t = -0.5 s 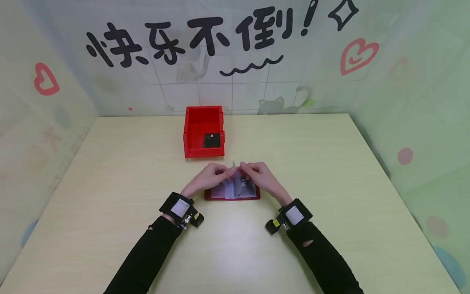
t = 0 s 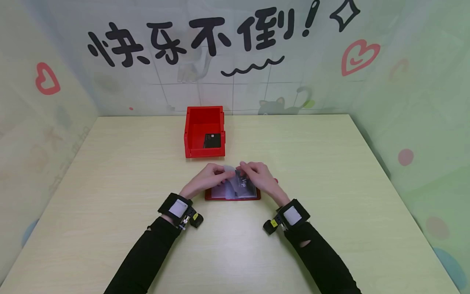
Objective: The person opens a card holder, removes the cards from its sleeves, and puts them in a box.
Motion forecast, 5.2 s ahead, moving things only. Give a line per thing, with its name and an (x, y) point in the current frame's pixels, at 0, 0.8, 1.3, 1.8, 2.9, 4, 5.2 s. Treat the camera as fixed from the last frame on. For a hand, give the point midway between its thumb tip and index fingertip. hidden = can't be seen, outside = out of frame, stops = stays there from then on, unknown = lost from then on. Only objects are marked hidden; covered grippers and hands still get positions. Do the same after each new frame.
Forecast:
left hand: (230, 175) (223, 168) (220, 169) (227, 173) (233, 172) (233, 171) (231, 174)
right hand: (236, 167) (243, 174) stops

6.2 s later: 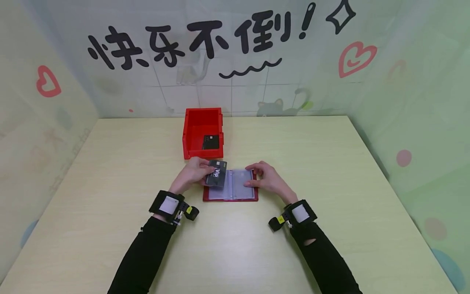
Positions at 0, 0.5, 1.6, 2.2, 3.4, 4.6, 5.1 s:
black VIP card: (216, 174) (211, 158) (210, 137) (211, 141) stops
left hand: (213, 166) (207, 150) (204, 131) (206, 139) (223, 157) (228, 176) (228, 174)

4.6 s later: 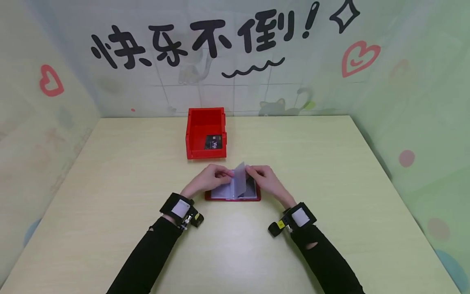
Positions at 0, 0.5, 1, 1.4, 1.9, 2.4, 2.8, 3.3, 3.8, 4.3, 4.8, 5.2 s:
plain black chip card: (250, 187) (250, 187) (250, 187) (250, 187) (250, 187) (250, 187) (250, 187) (250, 187) (246, 185) (246, 185) (243, 184) (240, 184)
left hand: (230, 176) (231, 173) (226, 175) (220, 172) (227, 176) (231, 176) (231, 176) (233, 173) (233, 171) (234, 175) stops

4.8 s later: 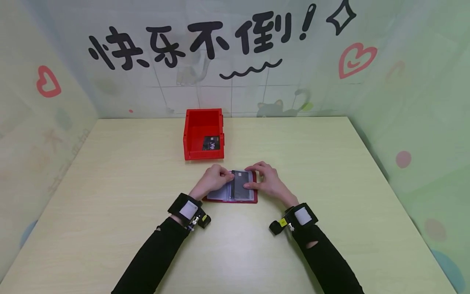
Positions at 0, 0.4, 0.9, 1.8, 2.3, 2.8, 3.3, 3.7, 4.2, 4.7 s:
plain black chip card: (240, 185) (237, 185) (228, 182) (217, 170) (211, 151) (208, 140) (211, 138) (212, 141) stops
left hand: (231, 177) (231, 179) (227, 173) (212, 160) (205, 145) (200, 135) (204, 134) (209, 138) (212, 146) (212, 148)

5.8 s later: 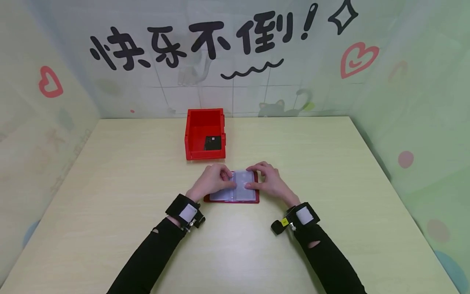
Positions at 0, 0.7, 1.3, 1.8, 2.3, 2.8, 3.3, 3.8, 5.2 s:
left hand: (231, 180) (232, 182) (230, 177) (228, 177) (221, 178) (221, 174) (227, 177) (231, 176) (231, 175)

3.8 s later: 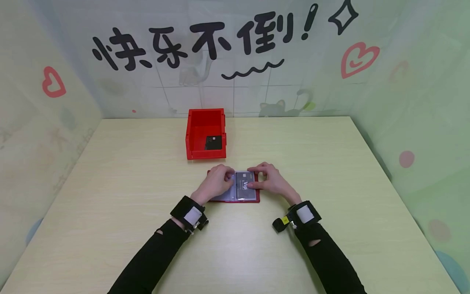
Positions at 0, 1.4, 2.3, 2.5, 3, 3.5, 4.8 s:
black VIP card: (245, 185) (245, 185) (244, 185) (244, 185) (240, 185) (232, 184) (220, 175)
left hand: (232, 176) (231, 175) (232, 172) (231, 172) (232, 174) (226, 172) (215, 163)

